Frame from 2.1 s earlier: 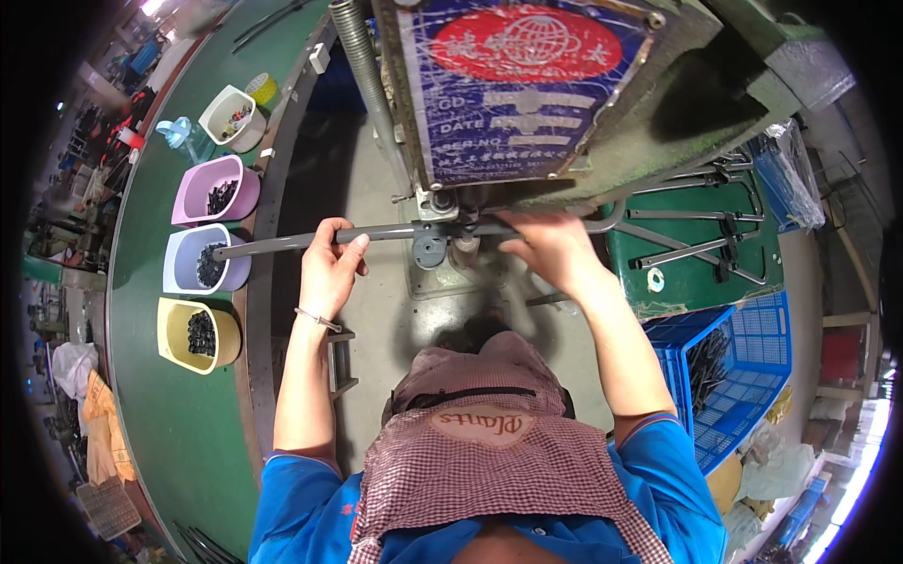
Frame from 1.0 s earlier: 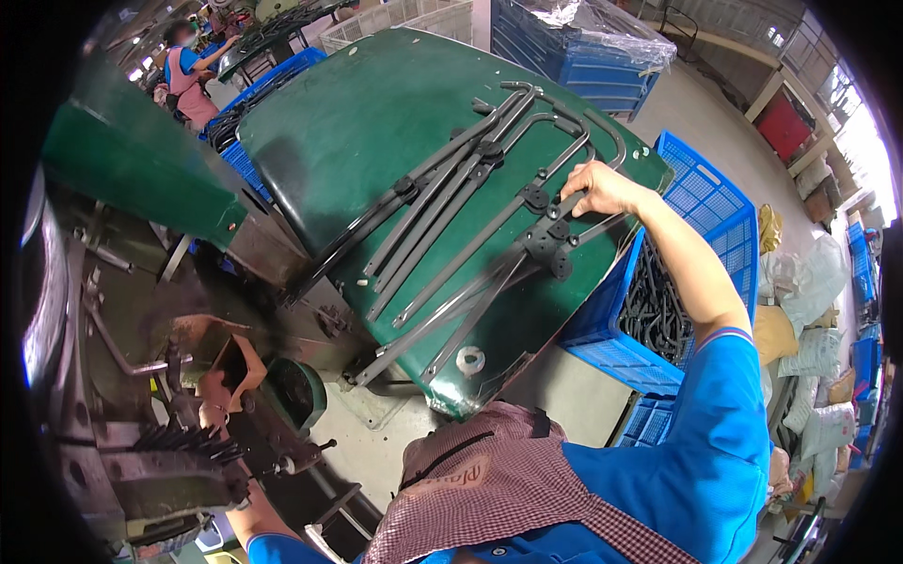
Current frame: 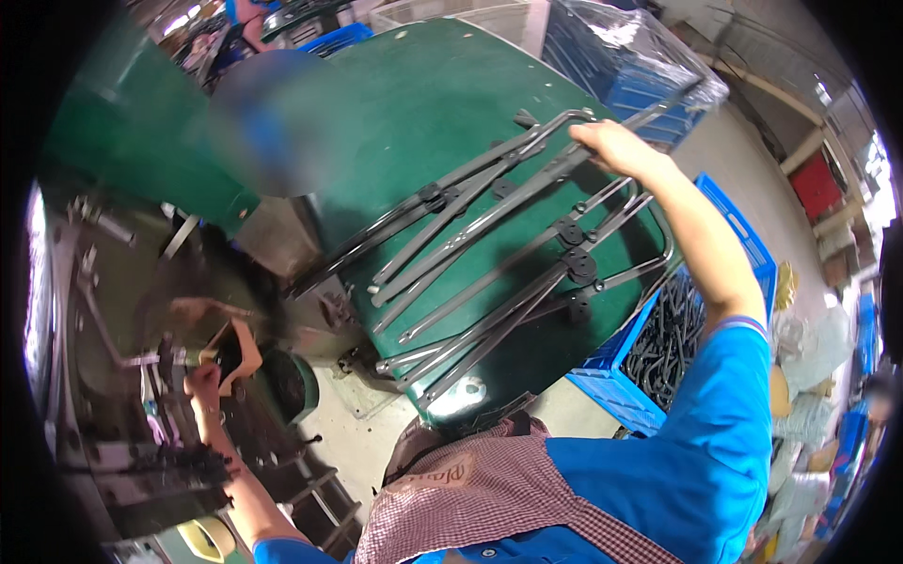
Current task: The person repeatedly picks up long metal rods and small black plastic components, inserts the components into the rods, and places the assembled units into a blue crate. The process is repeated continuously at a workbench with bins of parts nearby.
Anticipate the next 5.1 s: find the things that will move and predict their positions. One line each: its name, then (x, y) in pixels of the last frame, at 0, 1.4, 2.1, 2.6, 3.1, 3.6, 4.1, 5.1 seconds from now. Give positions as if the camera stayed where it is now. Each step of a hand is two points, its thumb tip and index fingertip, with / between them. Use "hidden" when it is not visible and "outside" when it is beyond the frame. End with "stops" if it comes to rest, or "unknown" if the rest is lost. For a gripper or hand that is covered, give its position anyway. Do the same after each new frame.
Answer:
bent grey metal rod with round hinge: (562, 164) (282, 475) (253, 459) (220, 516) (220, 516) (252, 473) (252, 462) (256, 460)
small black plastic component: hidden hidden hidden (249, 503) (277, 489) (270, 441) (279, 433) (274, 442)
left hand: (214, 370)/(211, 368) (262, 501)/(245, 488) (237, 479)/(222, 464) (205, 514)/(222, 467) (271, 500)/(261, 474) (250, 493)/(233, 482) (239, 475)/(225, 464) (238, 475)/(224, 461)
right hand: (591, 155)/(577, 141) (323, 458)/(313, 438) (299, 437)/(291, 409) (269, 509)/(246, 495) (281, 488)/(263, 481) (269, 453)/(263, 433) (278, 453)/(274, 423) (320, 428)/(307, 410)

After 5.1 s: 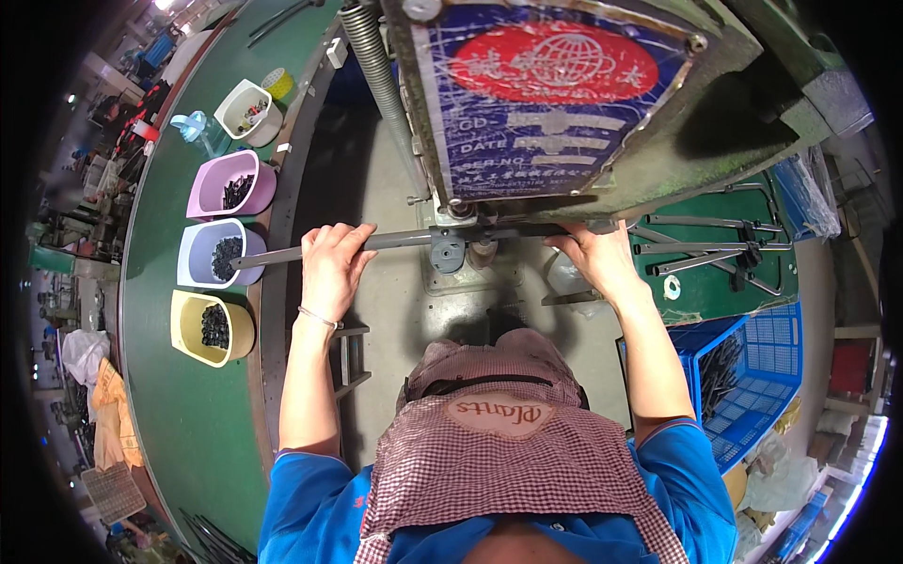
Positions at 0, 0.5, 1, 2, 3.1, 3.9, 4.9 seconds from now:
bent grey metal rod with round hinge: (447, 240) (446, 230) (619, 288) (747, 232) stops
bent grey metal rod with round hinge: hidden hidden hidden (707, 192) (651, 266) (439, 236) (477, 233)
left hand: (372, 255)/(371, 227) (366, 248)/(369, 220) (361, 159)/(362, 151) (385, 142)/(387, 145) (440, 235)/(444, 246) (390, 251)/(387, 218) (249, 324)/(244, 311)
right hand: (550, 245)/(554, 220) (537, 246)/(542, 219) (667, 296)/(669, 274) (732, 189)/(729, 185) (702, 253)/(706, 233) (527, 238)/(517, 210) (555, 237)/(561, 208)

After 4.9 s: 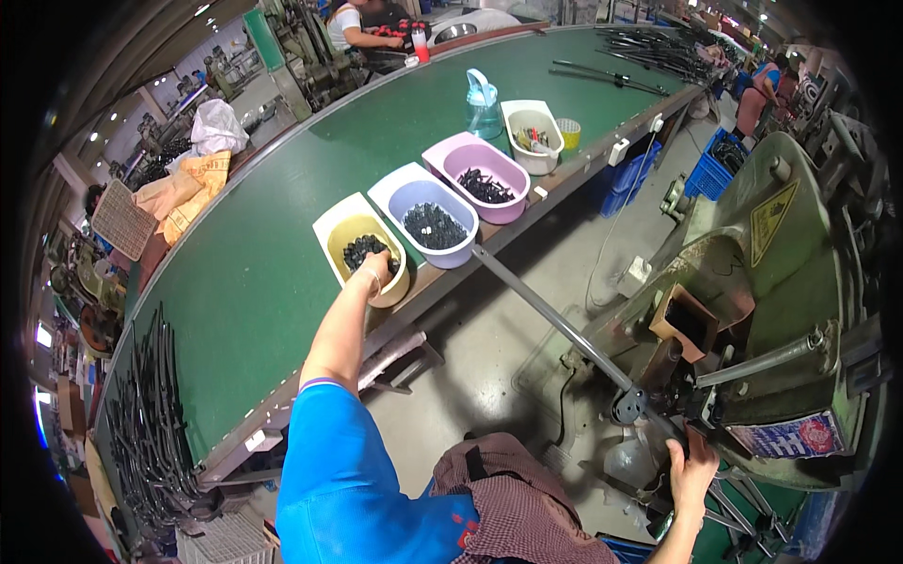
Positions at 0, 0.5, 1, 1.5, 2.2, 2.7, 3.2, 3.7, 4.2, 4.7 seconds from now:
bent grey metal rod with round hinge: (631, 398) (633, 396) (633, 395) (633, 395) (625, 384) (624, 390) (622, 386) (620, 389) (622, 390) (639, 463)
small black plastic component: hidden hidden (557, 389) (622, 450) (654, 410) (658, 416) (647, 404) (646, 405) (649, 407) hidden
left hand: (393, 272)/(399, 260) (381, 240)/(379, 230) (567, 398)/(591, 355) (612, 458)/(630, 440) (580, 340)/(578, 329) (572, 350)/(571, 337) (574, 346)/(573, 332) (573, 347)/(572, 334) (577, 347)/(577, 337) (626, 280)/(627, 280)
right hand: (674, 445)/(693, 430) (682, 461)/(692, 450) (592, 452)/(607, 435) (621, 457)/(621, 439) (644, 409)/(660, 397) (644, 411)/(669, 397) (668, 440)/(687, 425) (668, 443)/(684, 435) (666, 440)/(686, 424) (663, 497)/(680, 484)

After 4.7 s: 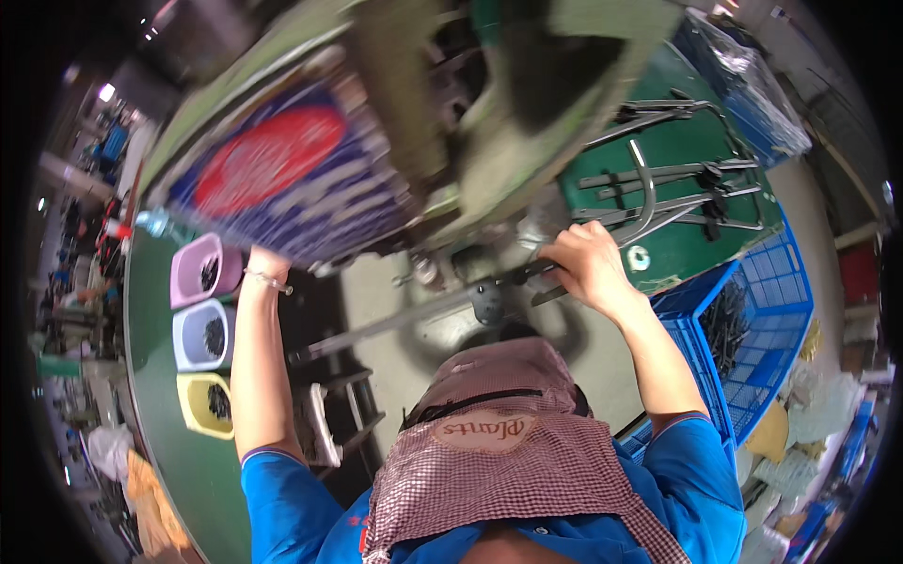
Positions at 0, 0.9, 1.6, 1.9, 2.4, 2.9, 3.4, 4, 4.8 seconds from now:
bent grey metal rod with round hinge: (485, 293) (706, 164) (706, 164) hidden hidden hidden hidden hidden hidden
bent grey metal rod with round hinge: hidden (613, 113) (643, 121) (696, 168) (641, 237) (550, 269) (387, 287) (384, 283) (376, 284)
left hand: (301, 221)/(305, 217) (337, 192)/(334, 191) (354, 168)/(351, 164) (331, 180)/(325, 178) (369, 276)/(371, 286) (396, 275)/(397, 278) (349, 323)/(328, 305) (347, 314)/(330, 299) (341, 303)/(331, 291)
right hand: (551, 280)/(544, 257) (713, 164)/(703, 149) (674, 130)/(672, 119) (718, 182)/(719, 166) (681, 223)/(677, 205) (597, 238)/(589, 220) (459, 267)/(437, 230) (447, 264)/(431, 227) (440, 264)/(436, 242)

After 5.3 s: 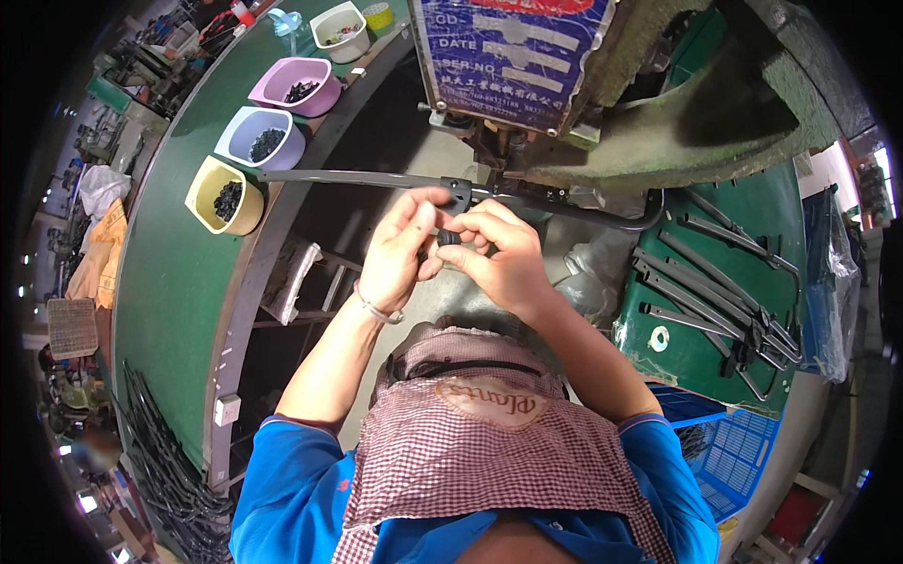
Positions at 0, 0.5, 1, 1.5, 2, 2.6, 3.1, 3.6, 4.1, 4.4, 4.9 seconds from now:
bent grey metal rod with round hinge: (453, 189) (453, 189) (460, 191) (459, 188) (459, 190) (460, 183) (653, 313) (748, 291) hidden hidden hidden
bent grey metal rod with round hinge: (753, 246) (753, 246) (753, 246) (753, 246) (753, 246) (753, 246) (753, 246) (753, 246) (754, 255) (781, 276) (733, 305)
small black plastic component: (447, 238) (504, 194) (508, 199) (500, 198) (499, 200) hidden hidden hidden hidden hidden hidden
left hand: (431, 206)/(444, 198) (407, 202)/(400, 182) (392, 181)/(386, 173) (394, 173)/(390, 165) (394, 175)/(390, 169) (385, 169)/(389, 158) (416, 102)/(419, 102) (447, 99)/(451, 97) (453, 111)/(457, 106) (449, 101)/(452, 100) (447, 179)/(447, 182)
right hand: (443, 261)/(448, 228) (490, 204)/(502, 185) (488, 204)/(507, 184) (550, 235)/(563, 208) (552, 235)/(565, 218) (529, 218)/(548, 200) (681, 336)/(692, 318) (771, 319)/(770, 301) (766, 264)/(763, 263) (788, 286)/(794, 270) (750, 315)/(764, 304)

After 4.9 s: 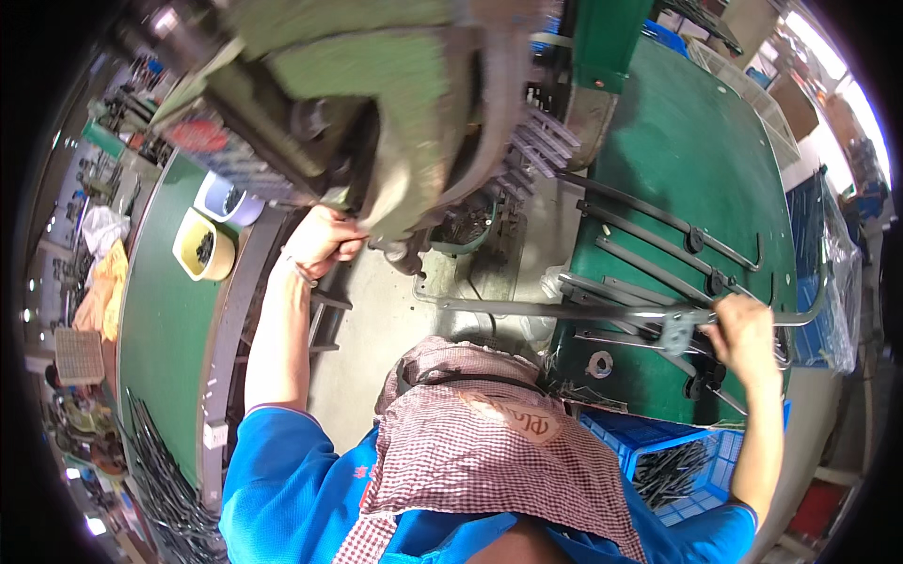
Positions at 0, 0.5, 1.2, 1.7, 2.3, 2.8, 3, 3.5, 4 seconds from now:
bent grey metal rod with round hinge: (679, 320) (484, 310) (365, 231) (371, 236) (352, 243) (366, 247) (372, 245) (375, 234) (377, 231)
small black plastic component: hidden hidden hidden hidden (350, 276) (414, 235) (415, 233) (418, 237) (410, 237)
left hand: (360, 226)/(361, 228) (377, 264)/(377, 244) (307, 228)/(307, 208) (331, 237)/(324, 217) (312, 240)/(370, 236) (335, 268)/(324, 248) (328, 255)/(321, 241) (331, 227)/(327, 214) (336, 221)/(332, 212)
right hand: (708, 328)/(723, 314) (534, 315)/(534, 297) (406, 252)/(409, 220) (456, 223)/(431, 209) (350, 292)/(353, 266) (409, 250)/(421, 220) (408, 249)/(409, 219) (402, 245)/(415, 229) (454, 269)/(470, 243)

